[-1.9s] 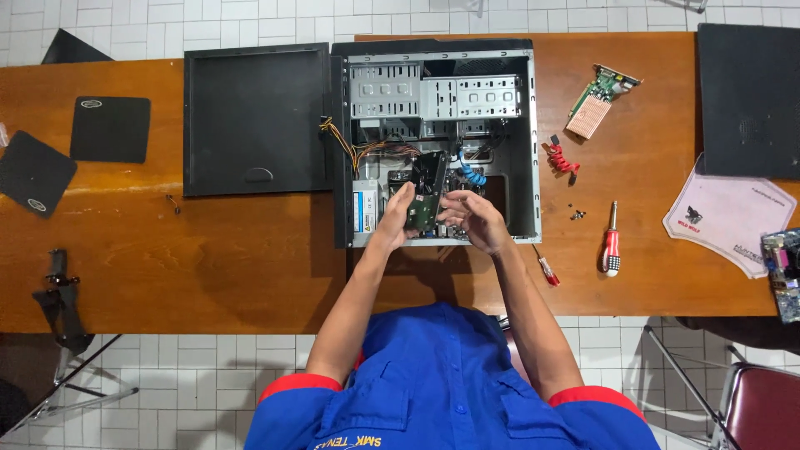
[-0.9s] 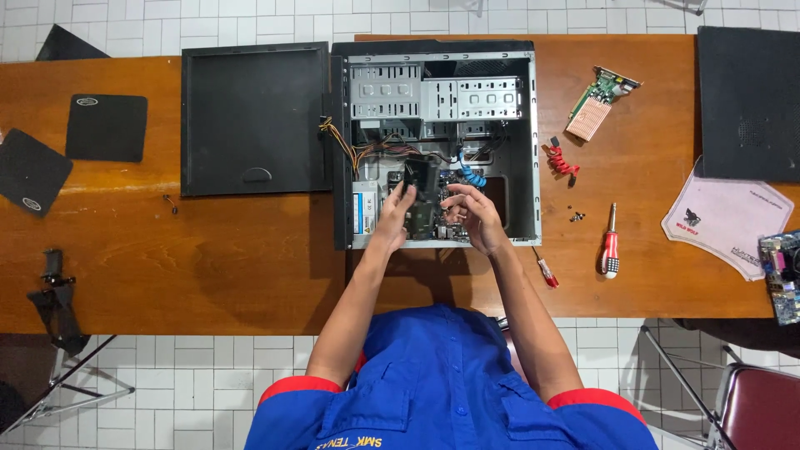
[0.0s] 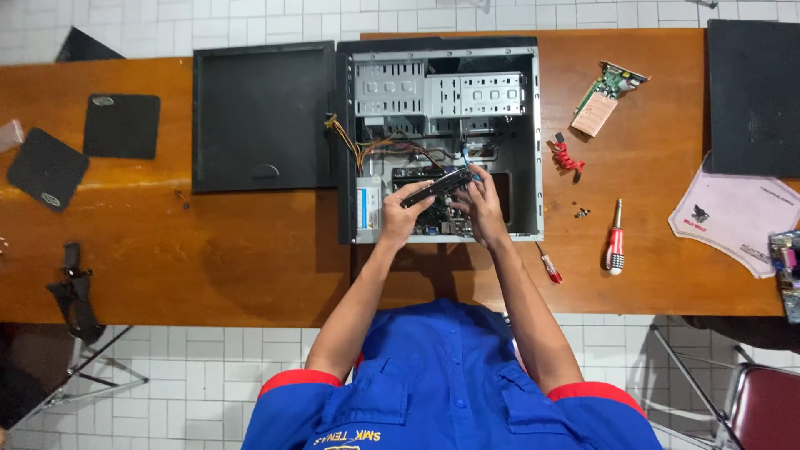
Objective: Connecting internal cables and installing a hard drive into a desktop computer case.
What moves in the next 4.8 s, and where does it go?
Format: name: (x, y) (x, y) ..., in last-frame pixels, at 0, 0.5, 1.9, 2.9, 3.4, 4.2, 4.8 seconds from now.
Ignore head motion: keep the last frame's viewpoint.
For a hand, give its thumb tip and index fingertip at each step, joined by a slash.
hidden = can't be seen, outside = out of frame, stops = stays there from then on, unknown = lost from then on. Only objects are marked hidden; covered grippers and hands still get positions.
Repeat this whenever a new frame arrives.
3.5-inch hard drive: (436, 188) (452, 185) (437, 181) (441, 173) (420, 177) (431, 179) (529, 175)
coiled blue SATA cable: (474, 172) (474, 172) (474, 172) (474, 172) (474, 172) (474, 172) (470, 149)
left hand: (438, 198)/(430, 179) (448, 210)/(429, 171) (404, 181)/(391, 158) (442, 197)/(427, 168) (424, 192)/(423, 172) (446, 208)/(426, 172) (494, 155)/(492, 151)
right hand: (470, 182)/(473, 165) (478, 183)/(489, 168) (467, 189)/(468, 169) (451, 186)/(465, 154) (437, 207)/(434, 193) (428, 229)/(439, 190) (506, 197)/(524, 187)

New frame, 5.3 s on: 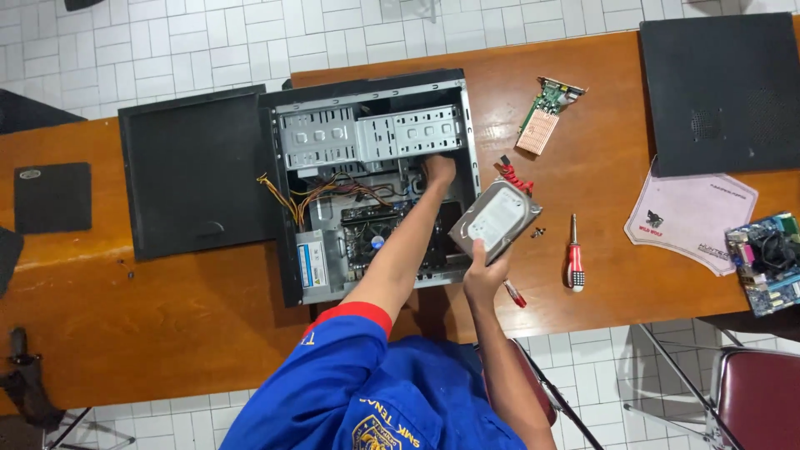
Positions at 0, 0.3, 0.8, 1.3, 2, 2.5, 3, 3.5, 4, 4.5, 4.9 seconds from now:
3.5-inch hard drive: (495, 220) (487, 221) (492, 217) (492, 220) (480, 216) (454, 197) (454, 179) (454, 177) (454, 167) (452, 155) (452, 155)
bundle of multicolored power cables: (354, 189) (354, 189) (369, 190) (379, 191) (368, 192) stops
left hand: (446, 156)/(439, 148) (446, 158)/(440, 152) (450, 217)/(450, 212) (418, 220)/(386, 172) (385, 200)/(346, 185) (382, 211)/(349, 185) (379, 203)/(350, 180) (381, 205)/(352, 181) (381, 205)/(353, 184) stops
right hand: (474, 240)/(502, 230) (469, 241)/(493, 229) (472, 238)/(499, 226) (473, 238)/(499, 224) (459, 238)/(483, 222) (448, 224)/(460, 209) (451, 207)/(461, 196) (448, 205)/(454, 198) (450, 181)/(451, 180) (446, 165)/(459, 153) (446, 165)/(462, 151)

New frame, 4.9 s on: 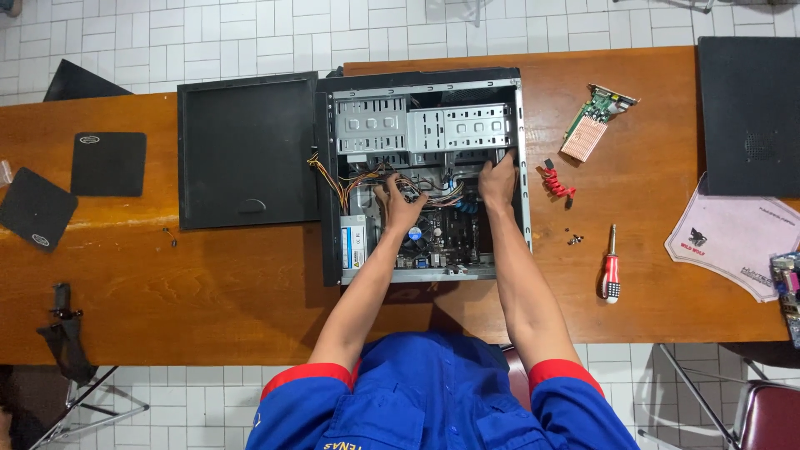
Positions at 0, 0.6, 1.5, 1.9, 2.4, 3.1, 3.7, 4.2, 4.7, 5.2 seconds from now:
left hand: (424, 194)/(398, 177) (421, 190)/(398, 178) (415, 186)/(398, 178) (413, 187)/(398, 178) (418, 190)/(406, 181) (414, 230)/(403, 207) (411, 252)/(407, 244) (406, 253)/(400, 243) stops
right hand: (490, 163)/(507, 150) (491, 163)/(502, 153) (492, 162)/(502, 155) (487, 165)/(510, 155) (497, 228)/(519, 209) (548, 282)/(557, 278) (575, 241)/(580, 235) (570, 231)/(574, 229) stops

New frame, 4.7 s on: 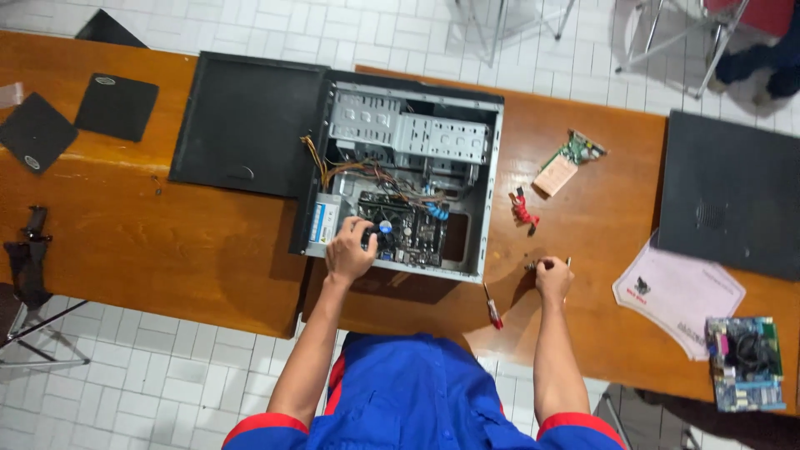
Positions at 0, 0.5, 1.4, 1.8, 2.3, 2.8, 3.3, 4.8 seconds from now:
small red screwdriver: (492, 309) (492, 309) (492, 309) (492, 309) (492, 309) (490, 294) (507, 298) (498, 304)
small screw: hidden hidden (513, 272) (416, 258) (433, 222) (412, 211) (412, 207) hidden
left hand: (376, 237)/(373, 227) (373, 235)/(372, 230) (388, 238)/(391, 236) (417, 259)/(422, 257) (428, 225)/(433, 225) (409, 211)/(419, 216) (408, 206)/(415, 207) (420, 205)/(427, 201)
right hand: (539, 260)/(539, 257) (541, 257)/(543, 257) (505, 272)/(511, 269) (419, 270)/(428, 243) (435, 242)/(436, 218) (492, 293)/(510, 286) (499, 298)/(506, 297) (554, 286)/(563, 272)

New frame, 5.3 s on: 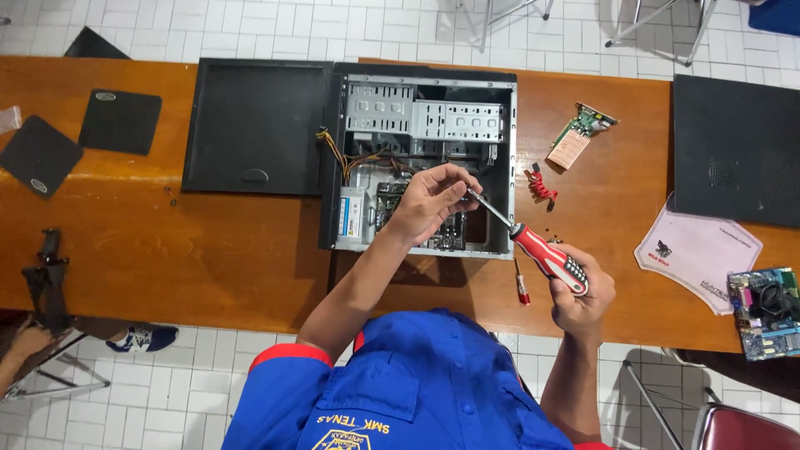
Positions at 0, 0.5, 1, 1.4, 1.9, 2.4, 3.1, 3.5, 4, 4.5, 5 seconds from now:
large red and white screwdriver: (531, 244) (530, 245) (524, 240) (529, 237) (559, 183) (546, 117) (533, 104) (521, 88) (518, 93) stops
small screw: (469, 189) (474, 193) (477, 189) (489, 185) (521, 139) (509, 109) hidden hidden hidden hidden hidden
left hand: (464, 183)/(472, 181) (470, 193)/(474, 189) (474, 184)/(480, 181) (481, 180)/(489, 175) (491, 174)/(480, 164) (499, 159)/(482, 155) (497, 161)/(486, 156) (500, 159)/(483, 156) (480, 175)/(480, 163) (411, 221)/(413, 218) (408, 219)/(409, 222)
right hand: (552, 278)/(557, 247) (541, 270)/(558, 247) (529, 265)/(548, 242) (536, 259)/(556, 237) (562, 196)/(577, 186) (544, 116)/(562, 116) (531, 101)/(548, 102) (520, 91)/(535, 72) (519, 68)/(545, 72) (514, 61)/(534, 72) (513, 70)/(529, 70)

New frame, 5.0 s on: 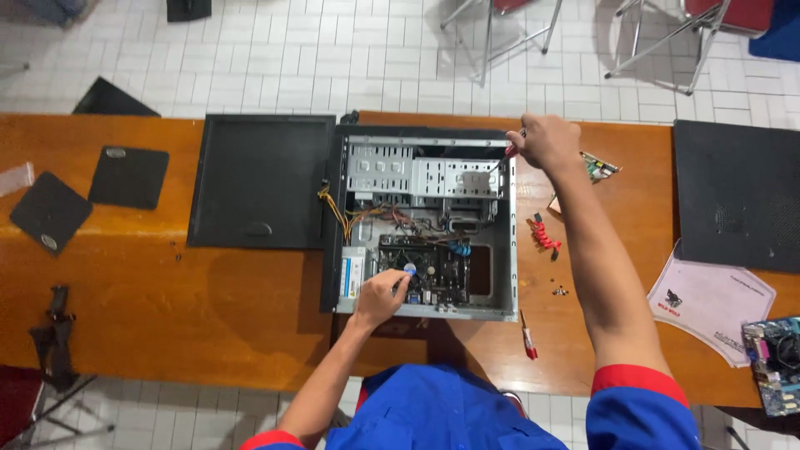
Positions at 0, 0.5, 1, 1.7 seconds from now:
right hand: (509, 134)/(525, 131) (501, 130)/(535, 130) (496, 147)/(521, 134) (501, 149)/(501, 141)

